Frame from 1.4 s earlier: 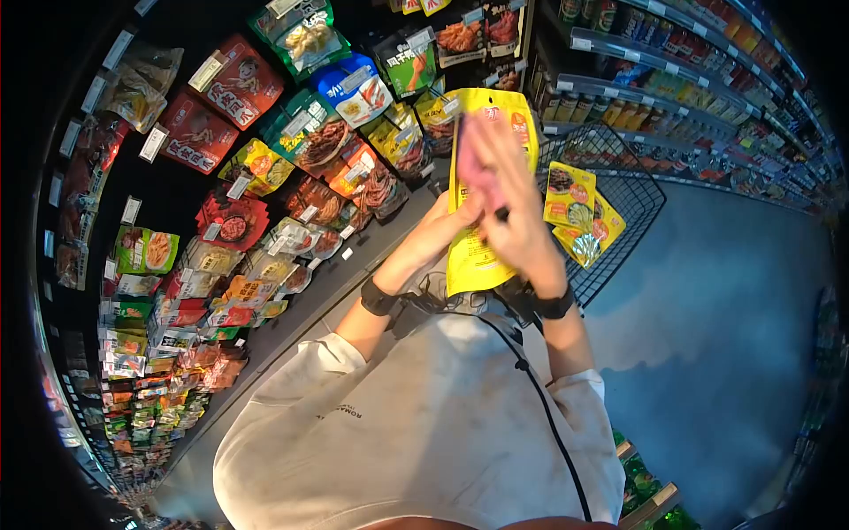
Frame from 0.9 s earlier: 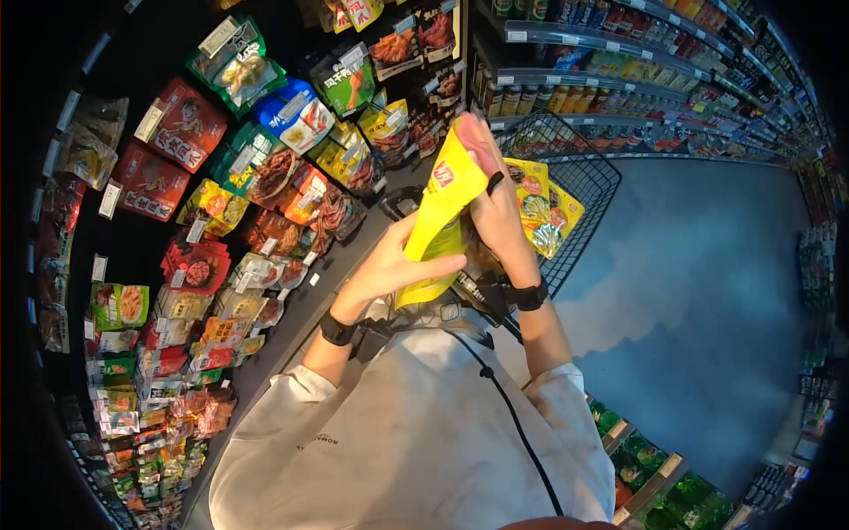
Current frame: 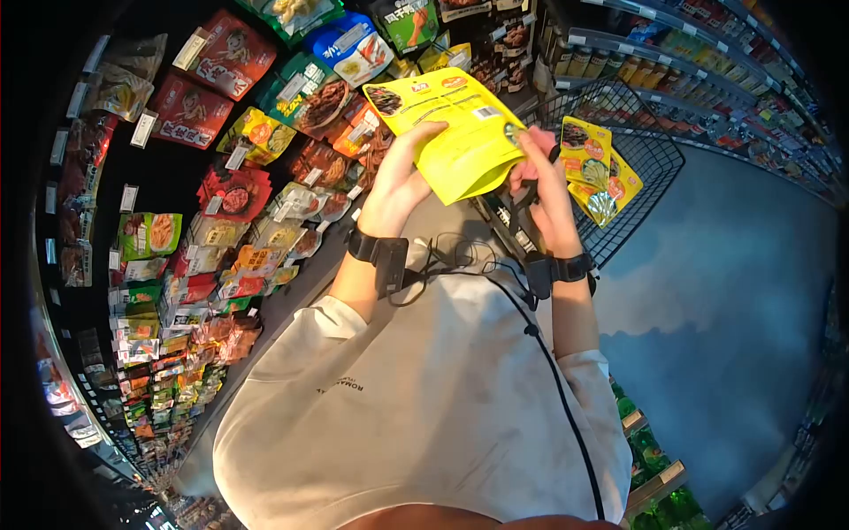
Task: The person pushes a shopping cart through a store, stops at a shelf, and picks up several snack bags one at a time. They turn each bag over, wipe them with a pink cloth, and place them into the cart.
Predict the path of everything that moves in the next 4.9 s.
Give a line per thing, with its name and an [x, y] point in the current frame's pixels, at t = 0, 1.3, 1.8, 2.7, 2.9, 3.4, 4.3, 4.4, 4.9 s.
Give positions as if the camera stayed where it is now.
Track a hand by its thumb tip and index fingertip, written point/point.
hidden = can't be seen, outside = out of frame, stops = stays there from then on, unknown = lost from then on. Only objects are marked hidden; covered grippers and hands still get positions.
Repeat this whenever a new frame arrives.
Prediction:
yellow snack bag: [454, 132] [490, 120] [521, 121] [616, 168] stops
yellow snack bag: [257, 136] [257, 136] [257, 136] [257, 136] [257, 136] [260, 137] [267, 149] [270, 150] [272, 167]
pink cloth: [535, 152] [566, 192] [577, 182] [487, 187] [487, 192] [496, 195] [483, 194] [482, 193] [499, 189]
left hand: [441, 124]/[454, 114] [479, 108]/[492, 105] [417, 96]/[423, 83] [183, 294]/[191, 267] [147, 254]/[149, 224] [257, 154]/[253, 152] [251, 152]/[251, 157] [252, 157]/[253, 160] [240, 171]/[249, 168]
right hand: [529, 135]/[522, 132] [547, 172]/[536, 155] [561, 160]/[552, 155] [474, 183]/[486, 185] [475, 183]/[488, 183] [485, 184]/[500, 185] [473, 182]/[485, 192] [475, 179]/[487, 179] [490, 177]/[500, 186]

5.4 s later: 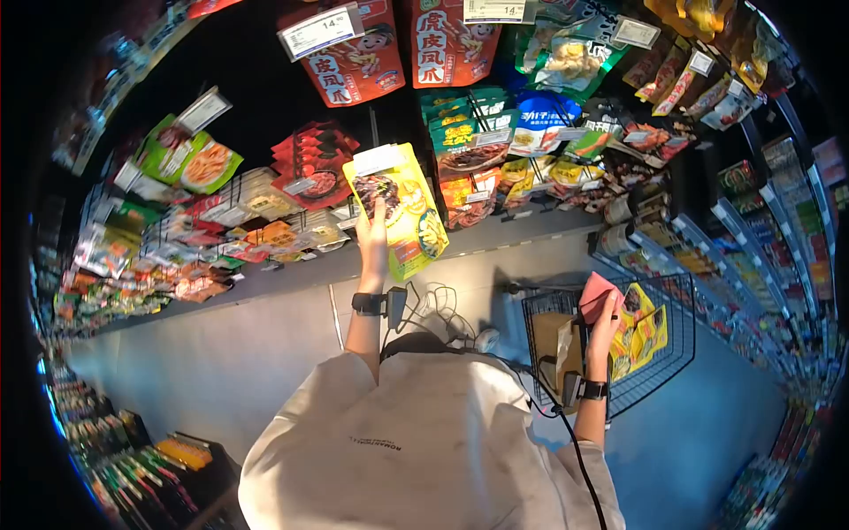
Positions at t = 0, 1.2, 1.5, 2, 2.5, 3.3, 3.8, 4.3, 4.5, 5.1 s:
yellow snack bag: [397, 209] [607, 310] [614, 271] [600, 256] [628, 267] [631, 305] [630, 290] [614, 257] [633, 244] [615, 265]
pink cloth: [600, 297] [668, 338] [635, 349] [648, 337] [680, 346] [695, 329] [705, 321] [684, 339] [677, 332] [695, 334]
left hand: [378, 199]/[385, 196] [616, 344]/[647, 316] [649, 296]/[647, 279] [635, 271]/[645, 263] [645, 280]/[619, 237] [684, 331]/[685, 317] [680, 326]/[677, 315] [679, 311]/[676, 291] [659, 296]/[624, 242] [675, 309]/[670, 297]
right hand: [615, 294]/[605, 288] [676, 342]/[683, 308] [620, 362]/[641, 326] [647, 340]/[666, 307] [671, 339]/[672, 319] [686, 340]/[709, 310] [698, 328]/[713, 304] [677, 336]/[680, 311] [667, 329]/[674, 319] [694, 332]/[705, 316]

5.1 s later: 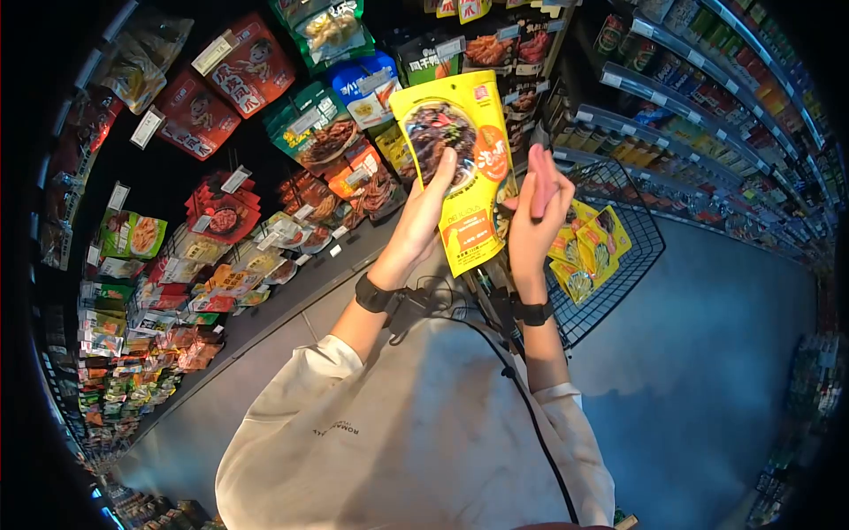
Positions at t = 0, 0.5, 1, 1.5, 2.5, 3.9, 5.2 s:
yellow snack bag: [458, 168] [459, 180] [594, 219] [560, 245] stops
red snack bag: [223, 215] [223, 215] [223, 215] [223, 215] [234, 214] [254, 230] [267, 170]
pink cloth: [540, 179] [530, 197] [613, 250] [553, 261] [475, 255] [232, 202] [302, 174]
left hand: [448, 155]/[467, 153] [453, 155]/[475, 157] [428, 165]/[417, 147] [285, 183]/[296, 176] [229, 223]/[218, 230] [247, 220]/[250, 210] [239, 158]/[256, 143]
right hand: [530, 176]/[544, 153] [518, 198]/[512, 187] [594, 241]/[602, 240] [545, 266]/[560, 251] [462, 245]/[482, 246] [231, 214]/[231, 195] [285, 177]/[301, 157]

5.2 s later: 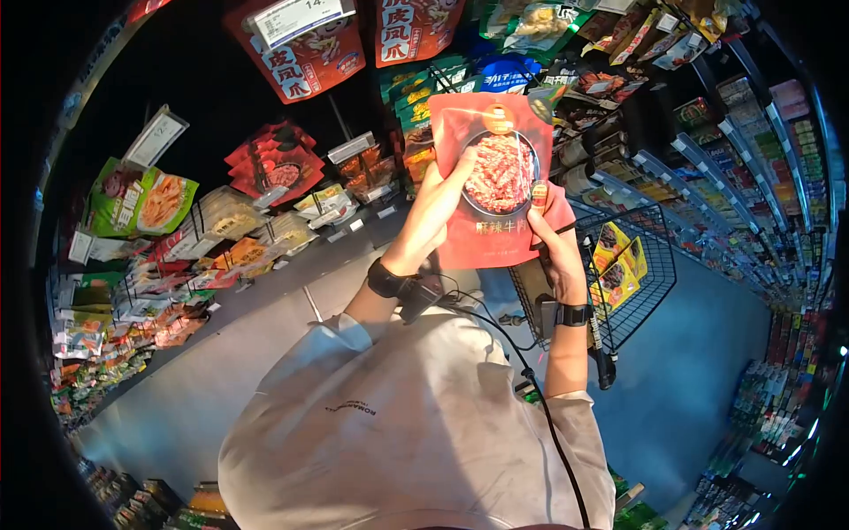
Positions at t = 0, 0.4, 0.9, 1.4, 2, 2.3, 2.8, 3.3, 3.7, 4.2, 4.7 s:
red snack bag: [492, 179] [494, 175] [518, 217] [499, 185] [488, 171] [530, 128] [506, 149] [560, 177] [678, 265] [612, 292] [615, 285]
pink cloth: [554, 209] [500, 209] [538, 175] [537, 163] [548, 201] [572, 202] [592, 189] [615, 257] [675, 303] [625, 325] [601, 293]
left hand: [478, 153]/[479, 134] [471, 146]/[487, 125] [514, 169]/[534, 163] [481, 139]/[512, 134] [446, 117]/[488, 118] [498, 155]/[470, 133] [526, 170]/[531, 150] [573, 190]/[575, 179] [584, 199]/[566, 174] [374, 204]/[373, 191] [269, 224]/[272, 220]
right hand: [535, 206]/[536, 180] [484, 239]/[498, 184] [535, 182]/[543, 135] [518, 178]/[540, 138] [529, 198]/[529, 177] [560, 210]/[559, 192] [570, 189]/[573, 170] [606, 246]/[595, 239] [672, 291]/[666, 291] [619, 323]/[619, 328] [585, 297]/[589, 297]

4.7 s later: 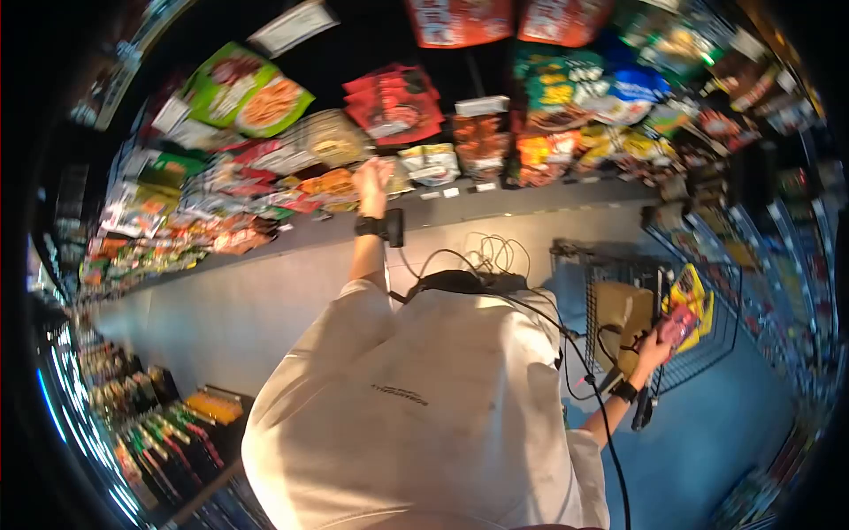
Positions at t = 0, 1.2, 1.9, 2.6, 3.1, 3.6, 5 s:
red snack bag: [397, 113] [431, 166] [681, 275] [718, 280] [717, 288] [723, 286] [698, 254]
pink cloth: [669, 331] [669, 273] [691, 297] [720, 339] [735, 329] [742, 325] [726, 327]
left hand: [373, 160]/[376, 158] [417, 160]/[416, 153] [681, 291]/[689, 238] [738, 281]/[735, 260] [752, 291]/[747, 266] [754, 319]/[746, 285] [736, 297]/[731, 271]
right hand: [654, 330]/[657, 331] [668, 280]/[680, 272] [678, 304]/[709, 267] [713, 347]/[738, 315] [729, 329]/[730, 302] [741, 334]/[756, 297] [724, 322]/[724, 301]

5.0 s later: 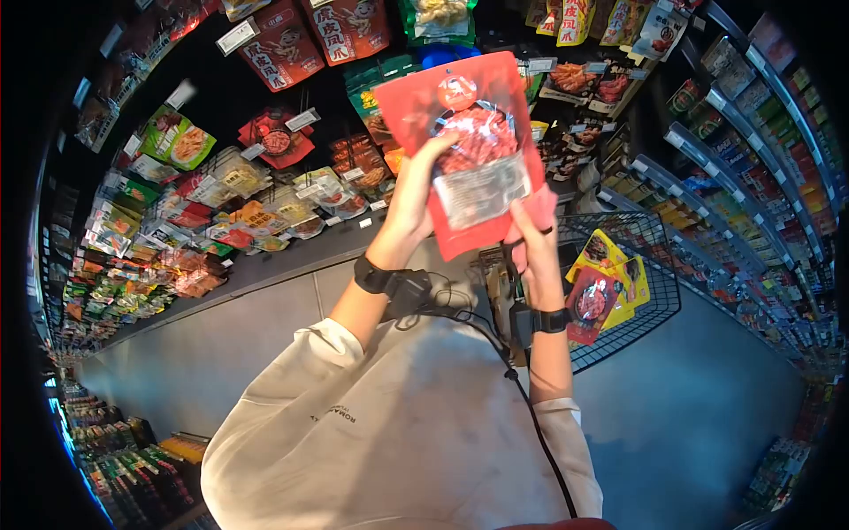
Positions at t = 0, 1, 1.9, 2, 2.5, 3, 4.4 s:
red snack bag: [466, 152] [596, 237] [595, 300] stops
red snack bag: [276, 139] [276, 139] [276, 139] [276, 139] [276, 139] [287, 163] [449, 191]
pink cloth: [537, 212] [615, 291] [526, 262] [514, 260] [513, 259] [521, 245] [455, 173]
left hand: [449, 138]/[457, 129] [506, 179]/[506, 159] [276, 166]/[276, 165] [272, 163]/[269, 164] [272, 144]/[260, 153] [275, 161]/[278, 158] [455, 197]/[465, 171]
right hand: [517, 201]/[520, 184] [607, 276]/[606, 281] [514, 258]/[522, 261] [502, 251]/[518, 251] [500, 248]/[524, 252] [516, 241]/[527, 244] [445, 176]/[447, 129]

